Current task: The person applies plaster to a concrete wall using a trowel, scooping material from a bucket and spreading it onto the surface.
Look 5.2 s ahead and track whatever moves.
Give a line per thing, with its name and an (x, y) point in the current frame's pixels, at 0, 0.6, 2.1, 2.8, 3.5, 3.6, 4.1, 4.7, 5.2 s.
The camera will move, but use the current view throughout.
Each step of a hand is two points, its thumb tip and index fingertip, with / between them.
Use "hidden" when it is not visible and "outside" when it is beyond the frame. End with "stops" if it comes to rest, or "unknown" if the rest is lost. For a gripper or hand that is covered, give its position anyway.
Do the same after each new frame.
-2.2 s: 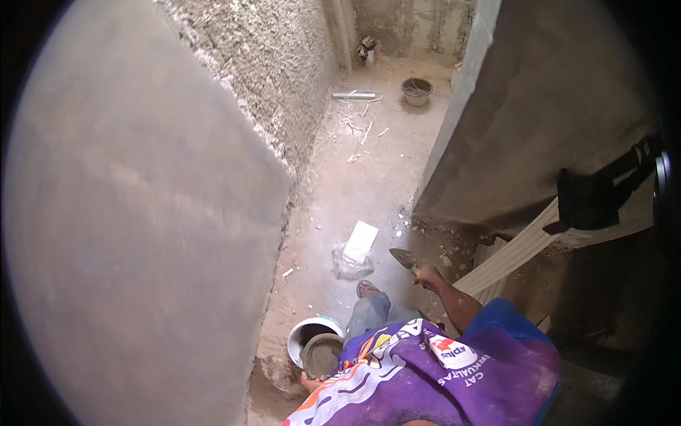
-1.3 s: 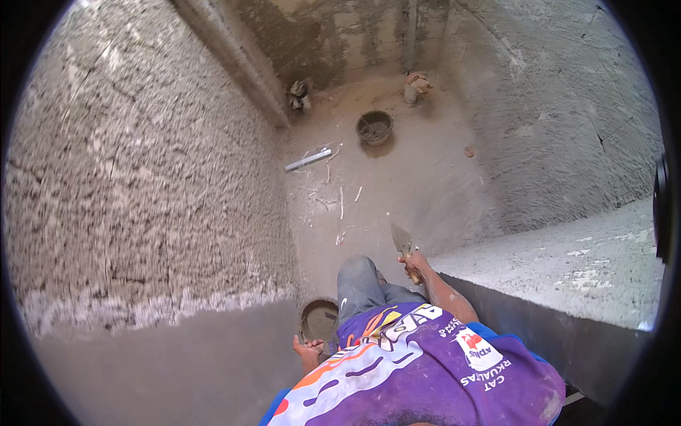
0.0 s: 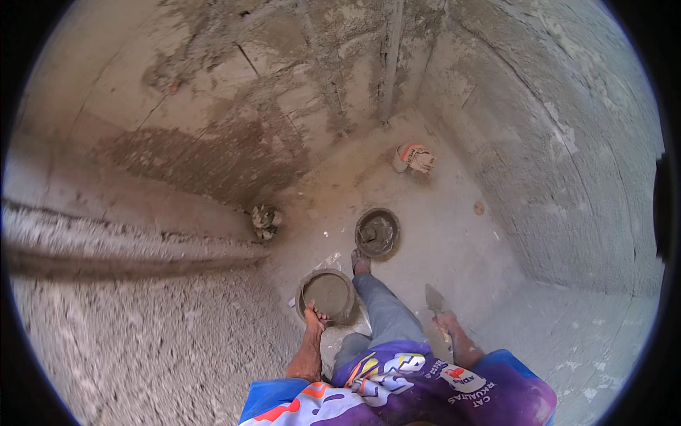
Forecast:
pointed trowel with wooden handle: (436, 306) (403, 268) (442, 271) (381, 230) (363, 230) (355, 226) (233, 229) (374, 235) (364, 236)
wide black plaster bucket: (326, 297) (337, 218) (352, 217) (360, 219) stops
small cement-stained bucket: (377, 232) (377, 232) (421, 272) (427, 280) stops
left hand: (312, 299)/(315, 309) (335, 214)/(334, 221) (351, 215)/(351, 218) (331, 227)/(332, 232) (307, 319)/(292, 316) (307, 316)/(289, 313) (299, 327)/(286, 324) (305, 321)/(287, 316) (303, 316)/(287, 317)
right hand: (432, 317)/(434, 320) (398, 285)/(403, 286) (428, 282)/(430, 281) (384, 244)/(390, 244) (363, 240)/(366, 244) (354, 233)/(356, 237) (234, 243)/(237, 240) (367, 248)/(375, 246) (366, 242)/(371, 246)

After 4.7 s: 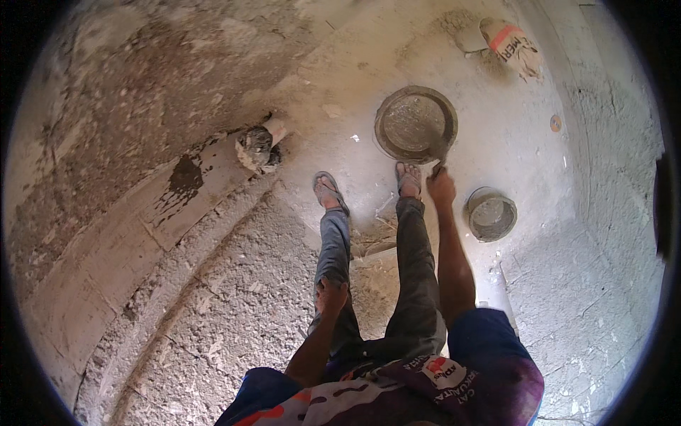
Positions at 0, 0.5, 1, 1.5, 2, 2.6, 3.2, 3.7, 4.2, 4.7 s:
pointed trowel with wooden handle: (439, 155) (421, 149) (344, 126) (282, 241) (431, 140) (360, 80) (354, 162) (420, 145) (402, 139) (247, 250)
left hand: (345, 284)/(322, 277) (343, 281)/(322, 280) (335, 277)/(319, 279) (344, 283)/(329, 284) (343, 280)/(325, 281) (333, 276)/(320, 280) stops
right hand: (429, 178)/(440, 173) (423, 159)/(430, 165) (320, 167)/(329, 160) (291, 266)/(292, 252) (433, 147)/(434, 150) (347, 114)/(358, 111) (353, 199)/(359, 188) (424, 152)/(427, 152) (386, 167)/(388, 169) (261, 258)/(269, 250)

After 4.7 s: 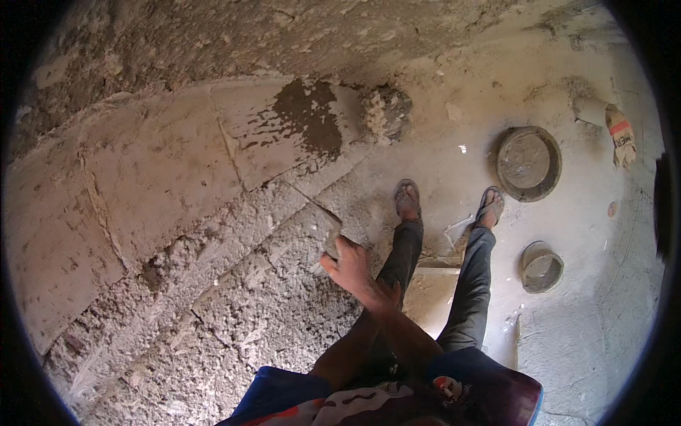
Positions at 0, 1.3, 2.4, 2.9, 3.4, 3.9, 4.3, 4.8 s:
pointed trowel with wooden handle: (331, 219) (520, 192) (527, 176) (493, 202) (382, 208) (531, 180) (547, 191) (386, 200)
left hand: (398, 281)/(377, 277) (405, 285)/(386, 281) (404, 287)/(386, 283) (399, 288)/(382, 285) (394, 295)/(379, 289) (402, 289)/(384, 285) (400, 286)/(382, 280) (397, 284)/(380, 277)
right hand: (347, 236)/(357, 229) (515, 204)/(513, 210) (528, 189)/(528, 193) (481, 216)/(478, 217) (370, 231)/(380, 225) (527, 191)/(528, 193) (537, 202)/(534, 204) (387, 208)/(395, 205)

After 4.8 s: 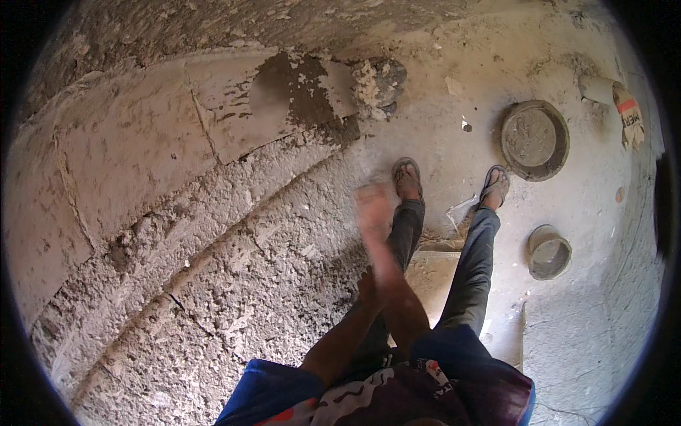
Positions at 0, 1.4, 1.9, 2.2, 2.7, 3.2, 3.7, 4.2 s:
pointed trowel with wooden handle: (372, 183) (514, 119) (322, 108) (304, 103) (400, 104) (381, 119) (536, 150) (527, 147)
left hand: (394, 271)/(376, 265) (407, 272)/(389, 273) (403, 273)/(387, 272) (403, 271)/(386, 271) (404, 272)/(386, 273) (406, 275)/(388, 274) stops
right hand: (374, 191)/(382, 187) (479, 144)/(482, 139) (320, 138)/(333, 127) (303, 127)/(319, 124) (388, 150)/(387, 145) (375, 166)/(377, 155) (529, 159)/(532, 167) (522, 160)/(522, 169)

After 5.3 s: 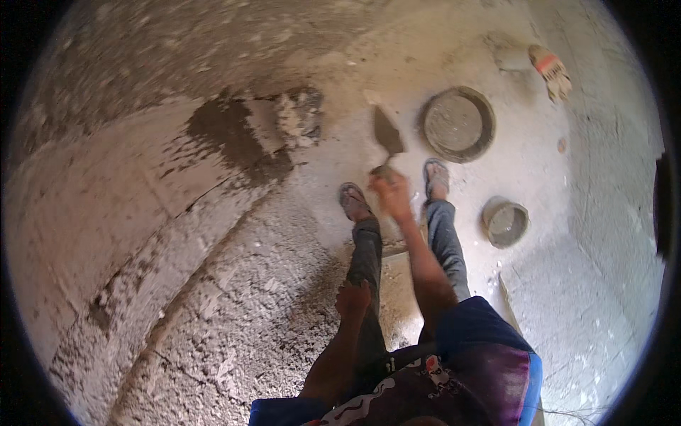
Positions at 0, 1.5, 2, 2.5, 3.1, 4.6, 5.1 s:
pointed trowel with wooden handle: (389, 147) (229, 222) (219, 158) (256, 159) (485, 144) (371, 199) (462, 139)
left hand: (367, 283)/(349, 286) (375, 285)/(358, 285) (375, 283)/(358, 285) (374, 284)/(357, 288) (375, 278)/(355, 281) (377, 286)/(358, 286) (381, 285)/(361, 287)
right hand: (375, 176)/(374, 179) (242, 263)/(241, 248) (229, 194)/(240, 196) (269, 189)/(276, 188) (482, 166)/(487, 168) (374, 231)/(373, 215) (454, 152)/(457, 155)

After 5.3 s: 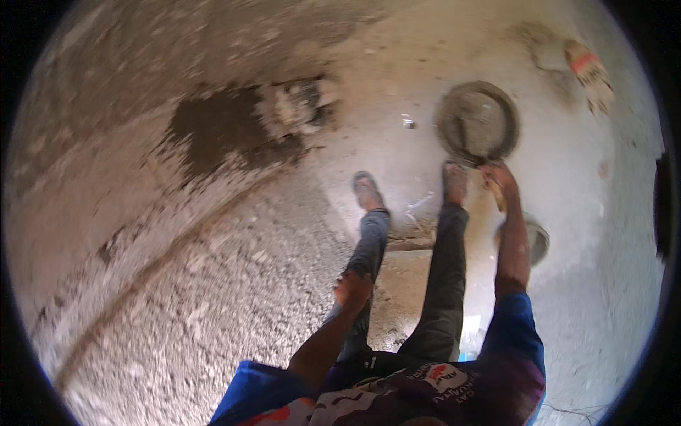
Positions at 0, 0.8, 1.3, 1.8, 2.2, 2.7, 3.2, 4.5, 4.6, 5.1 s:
pointed trowel with wooden handle: (475, 152) (241, 245) (483, 137) (472, 142) (257, 227) (480, 136) (442, 152) (473, 156) (471, 153) (285, 179)
left hand: (369, 277)/(349, 275) (366, 275)/(347, 271) (372, 273)/(354, 270) (363, 274)/(346, 273) (361, 273)/(342, 270) (363, 275)/(345, 273) (357, 277)/(340, 277) (363, 280)/(346, 281) (362, 280)/(345, 281) (354, 284)/(343, 282)
right hand: (484, 166)/(485, 168) (250, 285)/(255, 268) (482, 147)/(482, 152) (457, 172)/(458, 171) (256, 260)/(258, 246) (476, 149)/(482, 153) (428, 175)/(429, 179) (479, 172)/(479, 178) (475, 175)/(475, 180) (283, 199)/(292, 192)

